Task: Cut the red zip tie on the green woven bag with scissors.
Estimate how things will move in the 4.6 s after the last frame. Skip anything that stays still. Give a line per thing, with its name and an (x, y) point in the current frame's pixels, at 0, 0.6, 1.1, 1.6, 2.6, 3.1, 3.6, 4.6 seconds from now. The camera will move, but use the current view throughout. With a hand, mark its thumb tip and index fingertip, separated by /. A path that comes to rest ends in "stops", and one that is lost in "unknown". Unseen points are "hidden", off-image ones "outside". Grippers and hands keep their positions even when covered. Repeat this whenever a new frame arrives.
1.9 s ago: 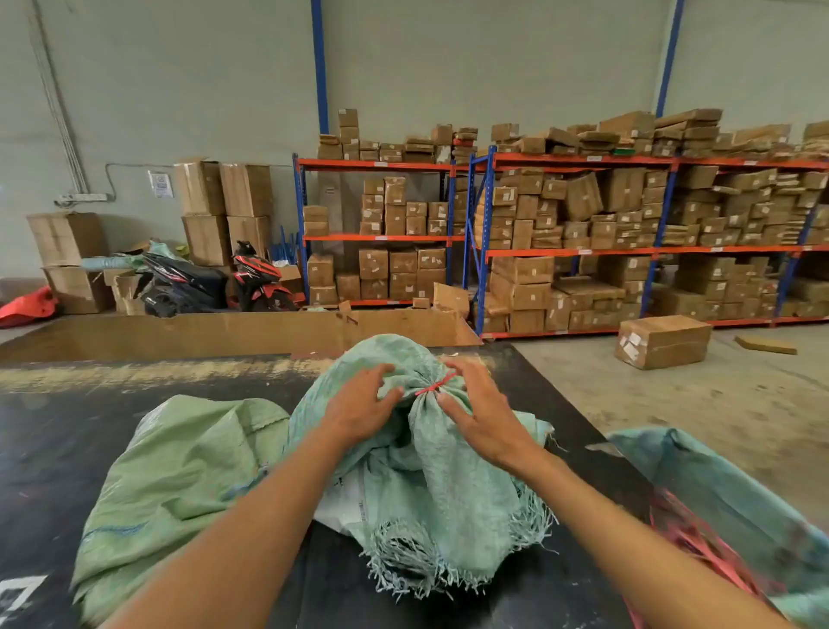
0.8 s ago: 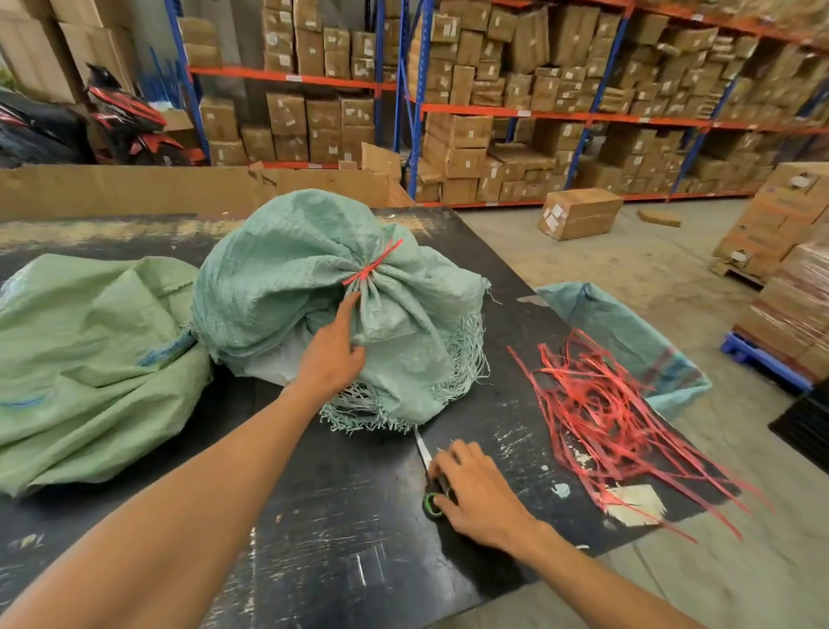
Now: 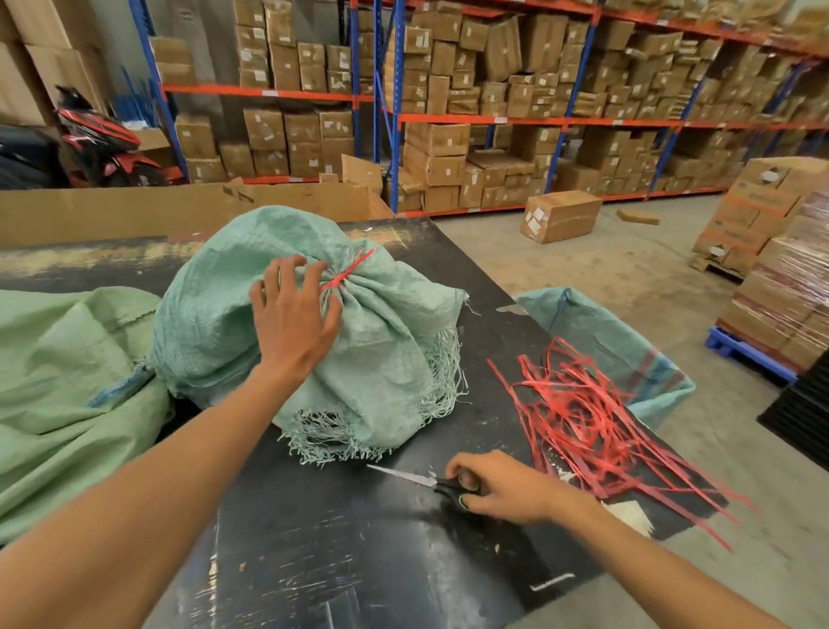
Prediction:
teal woven bag with frayed edge: (311, 324) (335, 326) (337, 332) (344, 336) (350, 329) (360, 314) stops
black and green scissors: (437, 484) (411, 306) (407, 306) (405, 303) (401, 294) (409, 303) (410, 300) (403, 294)
red zip tie: (345, 274) (360, 276) (350, 282) (346, 305) (352, 301) (358, 253) (361, 248) (352, 256)
left hand: (331, 295)/(320, 271) (355, 286)/(341, 287) (346, 290)/(337, 304) (341, 323)/(336, 326) (359, 302)/(345, 313) (357, 261)/(364, 270) (357, 250)/(364, 264) (341, 251)/(346, 261)
right hand: (463, 497)/(449, 475) (409, 334)/(400, 318) (404, 327)/(398, 312) (406, 324)/(399, 309) (408, 320)/(401, 306) (418, 331)/(404, 319) (425, 315)/(403, 325) (416, 307)/(408, 317)

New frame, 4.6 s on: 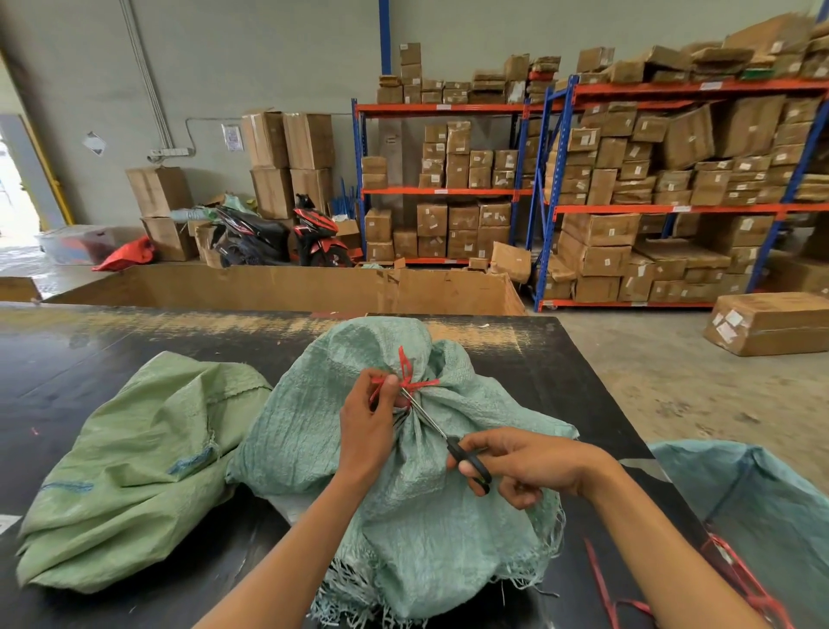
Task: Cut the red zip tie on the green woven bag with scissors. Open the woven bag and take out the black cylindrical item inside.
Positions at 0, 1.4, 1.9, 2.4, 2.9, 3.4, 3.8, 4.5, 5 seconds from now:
teal woven bag with frayed edge: (395, 454) (387, 460) (387, 460) (387, 460) (387, 460) (387, 460) (387, 460) (387, 460) (395, 476)
black and green scissors: (449, 441) (484, 466) (471, 560) (487, 591) outside outside outside outside outside
red zip tie: (407, 381) (417, 379) (458, 334) (483, 354) outside outside outside outside outside
left hand: (392, 376)/(397, 387) (409, 361)/(406, 371) (464, 307)/(465, 311) (478, 301)/(475, 315) (525, 608)/(509, 619) outside outside (556, 561)/(570, 571) (329, 412)/(270, 360)
right hand: (458, 466)/(454, 470) (497, 492)/(482, 487) (484, 598)/(469, 581) (510, 624)/(494, 607) outside outside outside outside (375, 416)/(406, 359)

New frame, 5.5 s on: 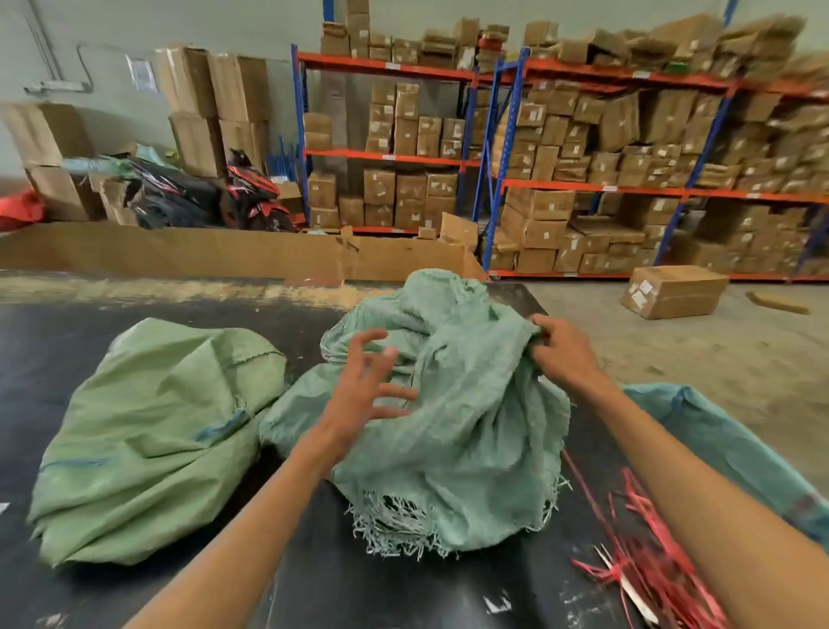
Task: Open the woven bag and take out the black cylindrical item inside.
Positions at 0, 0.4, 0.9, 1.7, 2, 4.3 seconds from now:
teal woven bag with frayed edge: (427, 409) (421, 412) (453, 403) (442, 404) (460, 400) (430, 374)
left hand: (407, 355)/(394, 336) (485, 414)/(434, 332) (351, 365)/(362, 362) (319, 252)/(304, 282) (377, 260)/(352, 282) (321, 234)/(342, 233)
right hand: (529, 348)/(508, 343) (471, 341)/(511, 302) (636, 385)/(646, 368) (509, 411)/(502, 419) (531, 358)/(551, 327) (467, 422)/(479, 427)

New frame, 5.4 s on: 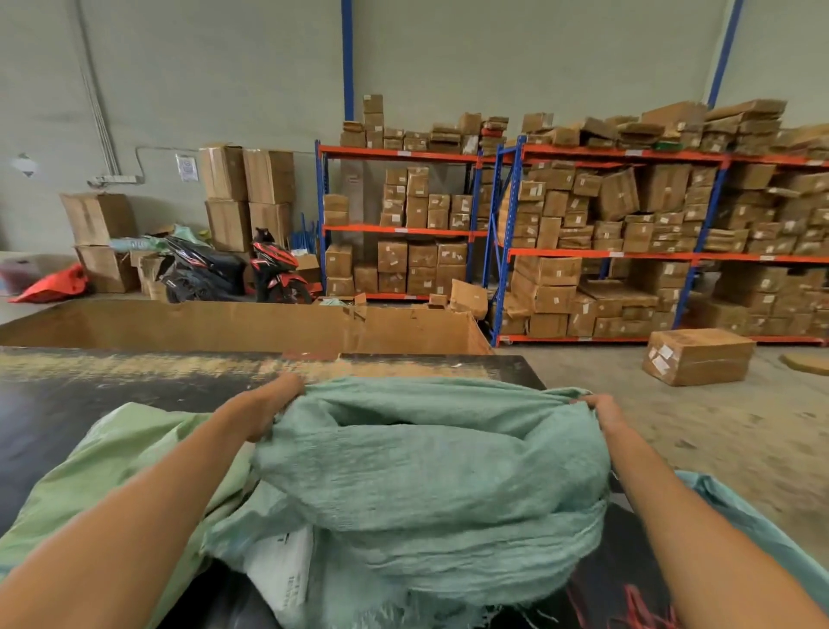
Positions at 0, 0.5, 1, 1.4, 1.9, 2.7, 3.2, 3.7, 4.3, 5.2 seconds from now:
teal woven bag with frayed edge: (421, 499) (417, 460) (397, 488) (414, 489) (422, 519) (413, 533) (413, 533) (413, 533) (413, 533) (411, 485)
black cylinder with white label: hidden hidden (406, 466) (406, 466) (406, 466) (410, 458) (377, 444) outside outside outside
round black wrapped parcel: hidden hidden hidden (449, 466) (449, 466) (452, 480) (458, 457) outside outside outside
left hand: (295, 403)/(301, 418) (321, 342)/(339, 349) (274, 343)/(321, 360) (333, 411)/(307, 356) (346, 518)/(341, 440) (376, 450)/(382, 433) (326, 421)/(329, 411) outside outside (385, 560)/(355, 498)
right hand: (576, 412)/(564, 410) (478, 400)/(481, 381) (459, 563)/(434, 494) (482, 379)/(498, 383) (496, 535)/(479, 457) (466, 512)/(454, 478) (450, 438)/(463, 405) outside/(480, 590) outside (452, 583)/(451, 515)

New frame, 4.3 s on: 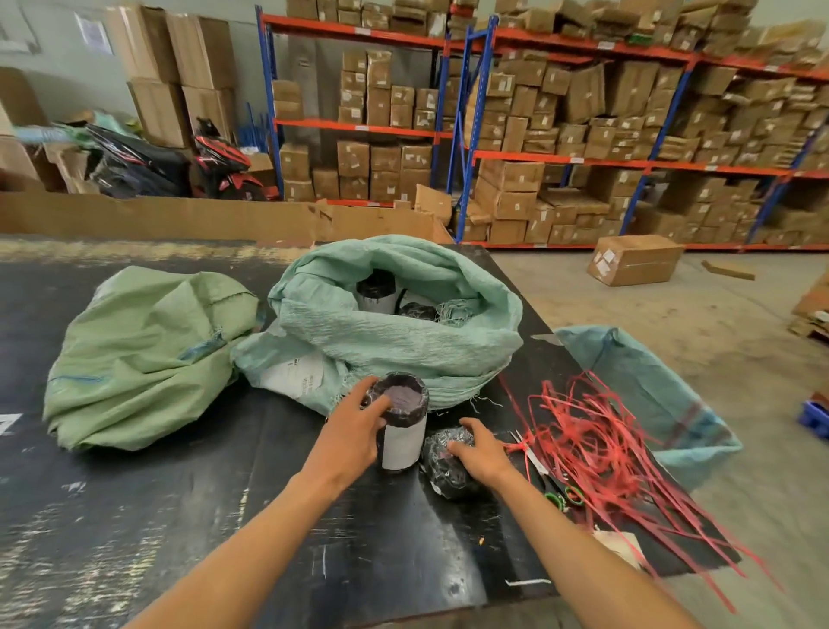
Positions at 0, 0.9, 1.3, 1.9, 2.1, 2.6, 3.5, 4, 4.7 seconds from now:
teal woven bag with frayed edge: (389, 324) (394, 312) (397, 297) (398, 308) stops
round black wrapped parcel: (449, 462) (456, 479) stops
black wrapped cylinder: hidden hidden hidden (398, 304) (395, 313) (395, 306) (388, 279) (347, 338) (336, 364)
round black wrapped parcel: (417, 313) (417, 313) (417, 313) (417, 313) (412, 304) (405, 292) (444, 303) (466, 389) (461, 438)
left hand: (375, 424)/(387, 407) (376, 363)/(349, 329) (380, 334)/(358, 316) (392, 294)/(363, 316) (385, 308)/(385, 299) (396, 308)/(388, 290) (373, 282)/(380, 250) (335, 336)/(344, 310) (325, 357)/(338, 332)
right hand: (447, 445)/(460, 422) (424, 380)/(423, 339) (429, 351)/(424, 327) (431, 302)/(424, 301) (416, 299)/(411, 292) (407, 289)/(415, 268) (462, 283)/(464, 283) (472, 357)/(468, 368) (467, 405)/(475, 421)

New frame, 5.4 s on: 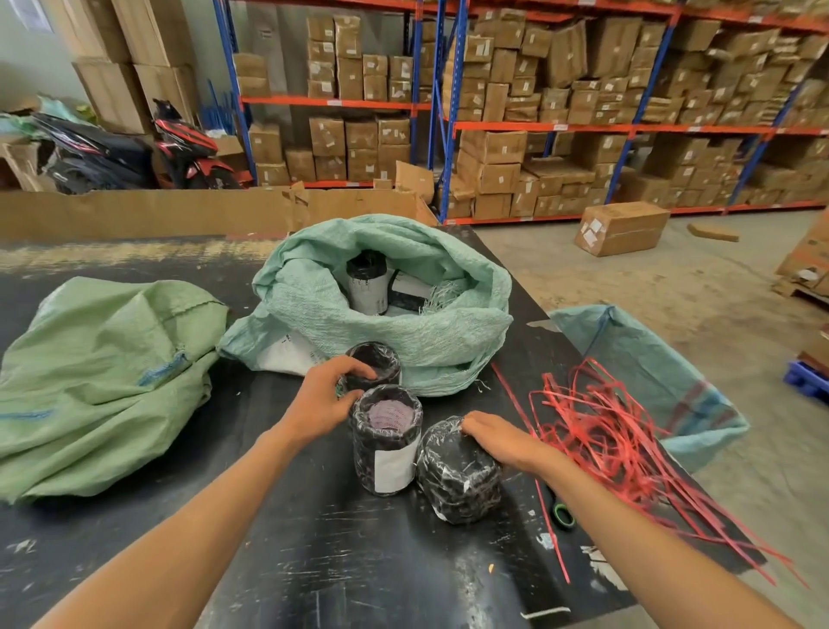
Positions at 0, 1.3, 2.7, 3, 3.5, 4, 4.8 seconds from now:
round black wrapped parcel: (457, 460) hidden (472, 472) stops
black cylinder with white label: hidden (341, 303) (316, 293) (335, 456) (402, 549) (404, 507) (405, 516)
black cylinder with white label: (368, 281) (365, 289) (440, 285) (473, 431) (493, 556) (481, 512) (486, 514)
left hand: (358, 394)/(372, 376) (347, 323)/(331, 293) (332, 332)/(308, 265) (337, 518)/(342, 408) (396, 625)/(390, 507) (421, 565)/(396, 484) (385, 416)/(376, 397)
right hand: (459, 423)/(464, 440) (363, 283)/(361, 262) (470, 273)/(476, 261) (501, 402)/(495, 382) (514, 576)/(502, 542) (494, 528)/(486, 498) (445, 415)/(447, 399)

